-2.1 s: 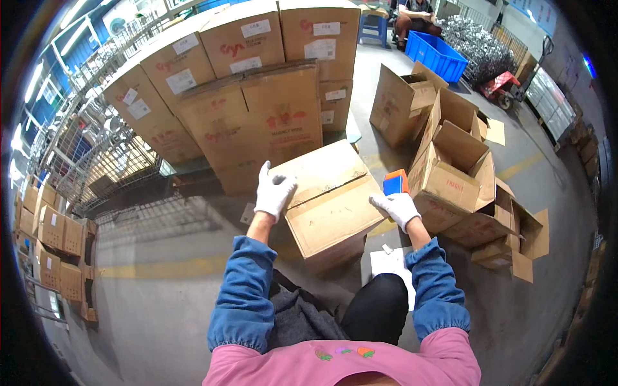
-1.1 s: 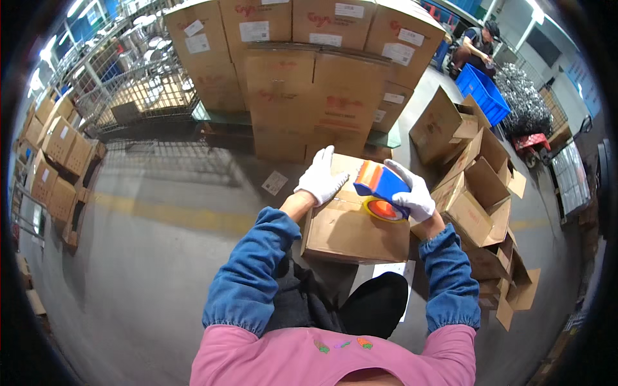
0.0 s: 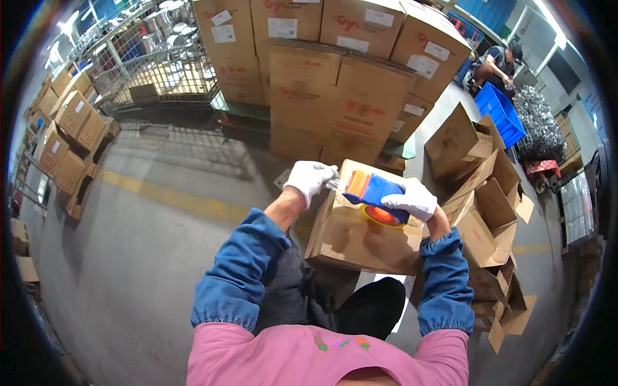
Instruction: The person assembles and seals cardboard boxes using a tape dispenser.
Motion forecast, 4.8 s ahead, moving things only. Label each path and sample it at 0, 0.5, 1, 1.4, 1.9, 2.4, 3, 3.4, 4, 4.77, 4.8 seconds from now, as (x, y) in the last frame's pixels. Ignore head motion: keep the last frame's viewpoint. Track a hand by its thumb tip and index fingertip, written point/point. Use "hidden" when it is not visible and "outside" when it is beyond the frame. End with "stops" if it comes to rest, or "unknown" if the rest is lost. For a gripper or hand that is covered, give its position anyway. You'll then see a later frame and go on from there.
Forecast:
blue and orange tape dispenser: (377, 195) (374, 197) (379, 197) (386, 199) (379, 197) (418, 207) (427, 239) (414, 244) (422, 239) (386, 263) (385, 264)
cardboard box with plain taped bottom: (367, 222) (367, 222) (367, 222) (372, 218) (376, 219) (396, 218) (400, 217) (398, 219) (392, 222) (383, 224) (379, 222)
left hand: (336, 170)/(338, 174) (279, 176)/(279, 182) (304, 179)/(304, 182) (329, 204)/(296, 192) (347, 177)/(331, 169) (351, 176)/(340, 167) (351, 173)/(337, 164) (348, 173)/(333, 166) (345, 170)/(336, 165) (344, 161)/(331, 158) (340, 161)/(326, 156)
right hand: (382, 203)/(381, 185) (385, 204)/(380, 186) (389, 201)/(386, 184) (394, 201)/(391, 188) (383, 200)/(382, 183) (423, 213)/(422, 203) (432, 253)/(431, 248) (416, 254)/(415, 251) (420, 246)/(429, 243) (391, 256)/(395, 251) (383, 261)/(388, 256)

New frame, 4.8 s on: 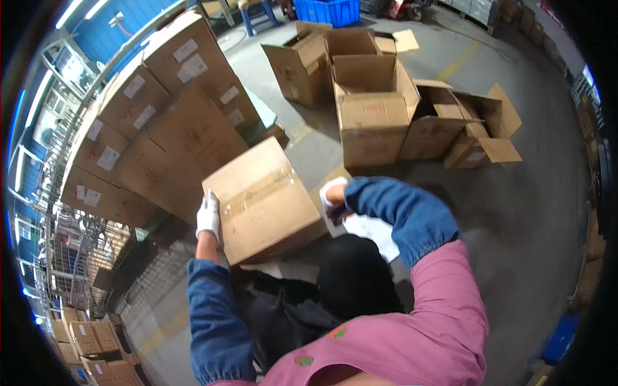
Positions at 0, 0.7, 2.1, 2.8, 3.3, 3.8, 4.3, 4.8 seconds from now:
blue and orange tape dispenser: (335, 212) (318, 172) (375, 148) (418, 238) (407, 227) (383, 221) (339, 82) (323, 91)
cardboard box with plain taped bottom: (264, 203) (249, 185) (297, 151) (302, 103) (222, 104) stops
cardboard box with FRAGILE print: (185, 150) (185, 150) (185, 150) (185, 150) (185, 150) (184, 161) (191, 167) (232, 209)
left hand: (211, 191)/(209, 195) (298, 199)/(300, 176) (238, 197)/(254, 202) (294, 139)/(307, 135) (201, 131)/(180, 126) (176, 159)/(173, 152) (178, 198)/(181, 183) (199, 232)/(205, 220)
right hand: (329, 213)/(331, 204) (311, 183)/(318, 174) (367, 166)/(377, 157) (410, 248)/(416, 241) (397, 240)/(401, 238) (390, 227)/(391, 217) (335, 109)/(331, 110) (293, 196)/(302, 197)

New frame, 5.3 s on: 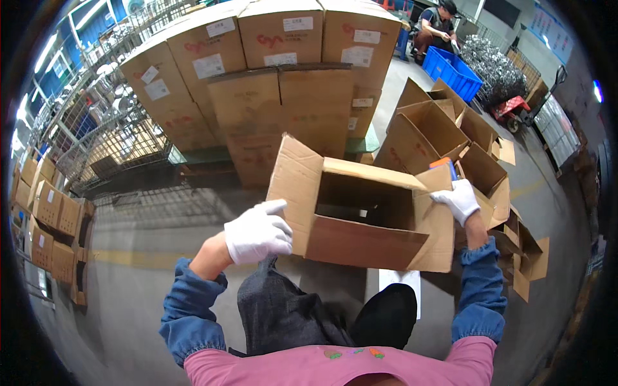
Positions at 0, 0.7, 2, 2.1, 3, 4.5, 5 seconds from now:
blue and orange tape dispenser: (445, 170) (426, 147) (447, 155) (428, 153) (414, 170) (414, 151) (410, 158)
cardboard box with FRAGILE print: (359, 212) (364, 209) (384, 219) (377, 229) (372, 203) (347, 220) (346, 219)
left hand: (275, 250)/(286, 251) (344, 267)/(356, 246) (330, 259)/(335, 259) (338, 255)/(362, 248) (291, 177)/(254, 151) (302, 241)/(324, 234) (343, 268)/(330, 260)
right hand: (435, 196)/(439, 191) (417, 172)/(427, 167) (438, 173)/(446, 165) (420, 176)/(429, 172) (376, 190)/(391, 191) (401, 164)/(398, 159) (394, 174)/(392, 170)

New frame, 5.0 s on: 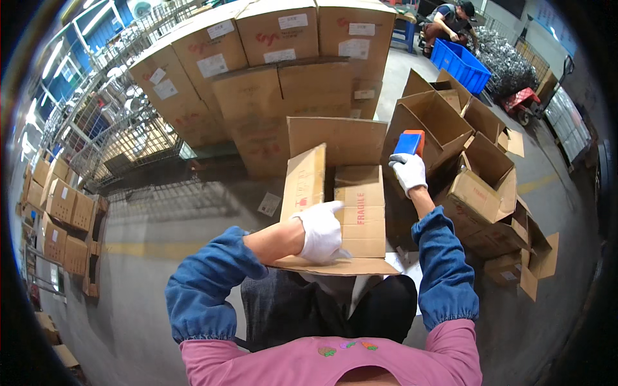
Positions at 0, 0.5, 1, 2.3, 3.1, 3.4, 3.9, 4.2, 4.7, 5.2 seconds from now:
blue and orange tape dispenser: (408, 147) (403, 135) (382, 93) (397, 130) (437, 252) (440, 187) (442, 194) (415, 199) (424, 197) (412, 152)
cardboard box with FRAGILE print: (334, 205) (325, 205) (344, 205) (348, 209) (364, 206) (347, 224) (344, 232) (330, 243) (348, 234) (352, 225)
left hand: (336, 255)/(323, 247) (338, 259)/(342, 219) (395, 281)/(416, 234) (317, 205)/(319, 171) (299, 161)/(303, 151) (322, 209)/(317, 199) (334, 244)/(334, 227) (294, 215)/(300, 200) (323, 199)/(314, 163) (319, 200)/(308, 193)
right hand: (393, 163)/(391, 159) (388, 143)/(388, 144) (368, 118)/(370, 119) (394, 161)/(393, 157) (445, 242)/(436, 239) (422, 207)/(432, 200) (417, 218)/(427, 208) (398, 269)/(403, 230) (405, 227)/(405, 220) (399, 169)/(404, 160)

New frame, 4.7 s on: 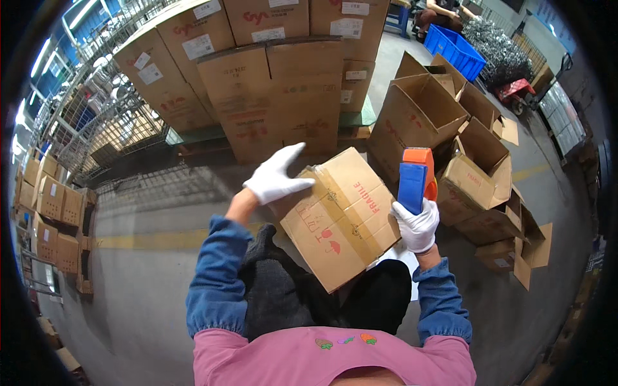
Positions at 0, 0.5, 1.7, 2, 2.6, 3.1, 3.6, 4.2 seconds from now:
blue and orange tape dispenser: (416, 180) (404, 134) (360, 191) (366, 191) (358, 195) (359, 197) (354, 200) (351, 199)
left hand: (311, 182)/(300, 145) (306, 183)/(295, 176) (313, 185)/(300, 177) (297, 157)/(321, 170) (329, 176)/(329, 180) (261, 174)/(263, 179) (285, 199)/(288, 201) (300, 145)/(277, 142)
right hand: (397, 211)/(397, 204) (390, 152)/(395, 142) (371, 189)/(361, 183) (382, 201)/(372, 197) (366, 202)/(359, 189) (373, 198)/(358, 177) (360, 206)/(352, 183) (355, 203)/(346, 181)

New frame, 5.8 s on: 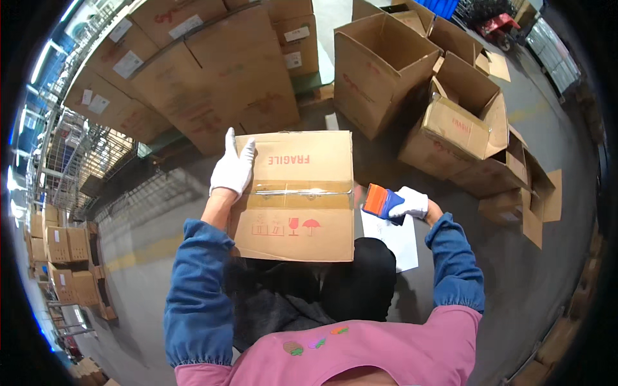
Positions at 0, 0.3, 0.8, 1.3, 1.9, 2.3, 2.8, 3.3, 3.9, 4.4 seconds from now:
blue and orange tape dispenser: (383, 204) (378, 201) (382, 201) (404, 211) (402, 148) (369, 148) (382, 91) (383, 149) (422, 228) (425, 269)
cardboard box with FRAGILE print: (293, 196) (295, 195) (291, 192) (293, 185) (263, 209) (283, 186) (241, 210) (284, 157) (304, 122) (354, 112)
left hand: (253, 143)/(228, 131) (249, 141)/(225, 129) (369, 237)/(343, 221) (376, 235)/(351, 218) (257, 149)/(240, 115) (237, 176)/(254, 174) (205, 199)/(223, 189) (187, 184)/(208, 184) (277, 164)/(297, 181) (293, 126)/(307, 133)
right hand: (389, 216)/(391, 214) (383, 209)/(387, 207) (371, 211)/(392, 202) (373, 219)/(372, 213) (383, 166)/(404, 160) (351, 160)/(369, 163) (364, 123)/(370, 103) (372, 172)/(379, 163) (415, 236)/(420, 232) (420, 272)/(423, 272)

